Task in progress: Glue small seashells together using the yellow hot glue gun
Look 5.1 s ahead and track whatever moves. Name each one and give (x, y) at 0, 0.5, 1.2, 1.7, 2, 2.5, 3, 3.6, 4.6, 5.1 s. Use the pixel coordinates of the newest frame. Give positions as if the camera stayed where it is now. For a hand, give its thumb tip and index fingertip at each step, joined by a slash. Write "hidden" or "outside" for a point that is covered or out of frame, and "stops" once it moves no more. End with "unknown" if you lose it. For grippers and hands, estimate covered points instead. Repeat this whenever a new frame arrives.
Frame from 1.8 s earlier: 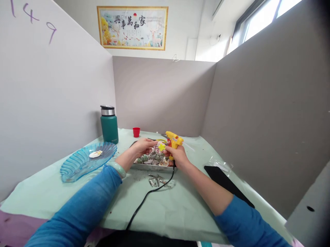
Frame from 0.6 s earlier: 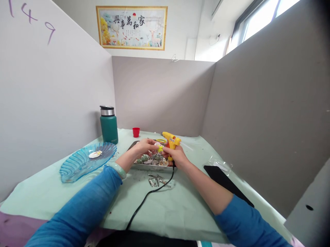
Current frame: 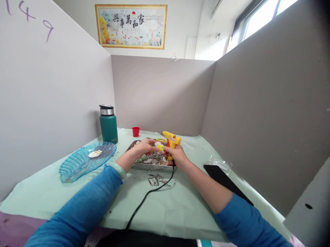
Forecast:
shell ornament with yellow flower: (160, 147) (159, 148) (160, 147) (160, 147) (142, 138) (129, 142) hidden hidden hidden hidden
left hand: (162, 151)/(160, 147) (163, 148)/(157, 148) (162, 149)/(159, 146) (159, 148)/(156, 144) (140, 138)/(140, 135) (128, 140)/(127, 137) (130, 142)/(130, 141) (130, 147)/(132, 144) (150, 139)/(151, 136) (146, 148)/(147, 147)

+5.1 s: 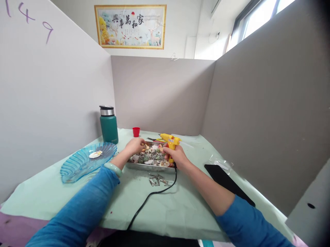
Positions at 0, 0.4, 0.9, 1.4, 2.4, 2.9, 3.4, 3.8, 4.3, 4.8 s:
small slender seashell: hidden hidden hidden (149, 147) (155, 147) (160, 148) stops
left hand: (146, 148)/(147, 147) (143, 151)/(143, 151) (141, 153)/(141, 151) (147, 151)/(147, 152) (155, 151)/(154, 151) (164, 149)/(159, 150) (163, 151)/(160, 150) (163, 151)/(160, 150) (164, 150)/(160, 149) (163, 149)/(161, 148)

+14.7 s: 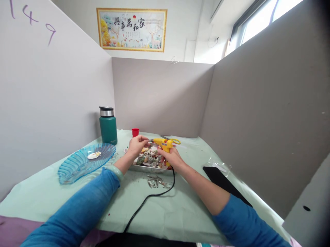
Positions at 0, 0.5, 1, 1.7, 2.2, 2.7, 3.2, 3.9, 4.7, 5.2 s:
yellow hot glue gun: (166, 144) (165, 145) (165, 144) (173, 141) (168, 144) (171, 142) (173, 141) (173, 141) (170, 141) (170, 142)
small slender seashell: (150, 142) (149, 141) (150, 141) (154, 143) (159, 152) (162, 149) stops
left hand: (151, 140)/(147, 141) (151, 140)/(147, 140) (152, 140)/(148, 140) (155, 144)/(153, 143) (158, 150)/(158, 150) (153, 159)/(152, 158) (156, 146)/(157, 145) (160, 150)/(159, 146) stops
right hand: (158, 151)/(158, 151) (157, 151)/(158, 151) (158, 151)/(158, 151) (164, 144)/(164, 145) (159, 151)/(160, 148) (162, 148)/(165, 146) stops

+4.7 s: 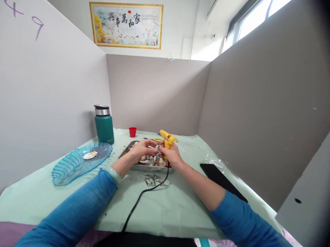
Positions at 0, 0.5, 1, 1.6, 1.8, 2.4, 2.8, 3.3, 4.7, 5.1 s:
left hand: (160, 151)/(157, 146) (159, 150)/(157, 146) (157, 147)/(157, 144) (154, 144)/(156, 142) (154, 142)/(156, 144) (158, 142)/(158, 147) (160, 148)/(158, 146) stops

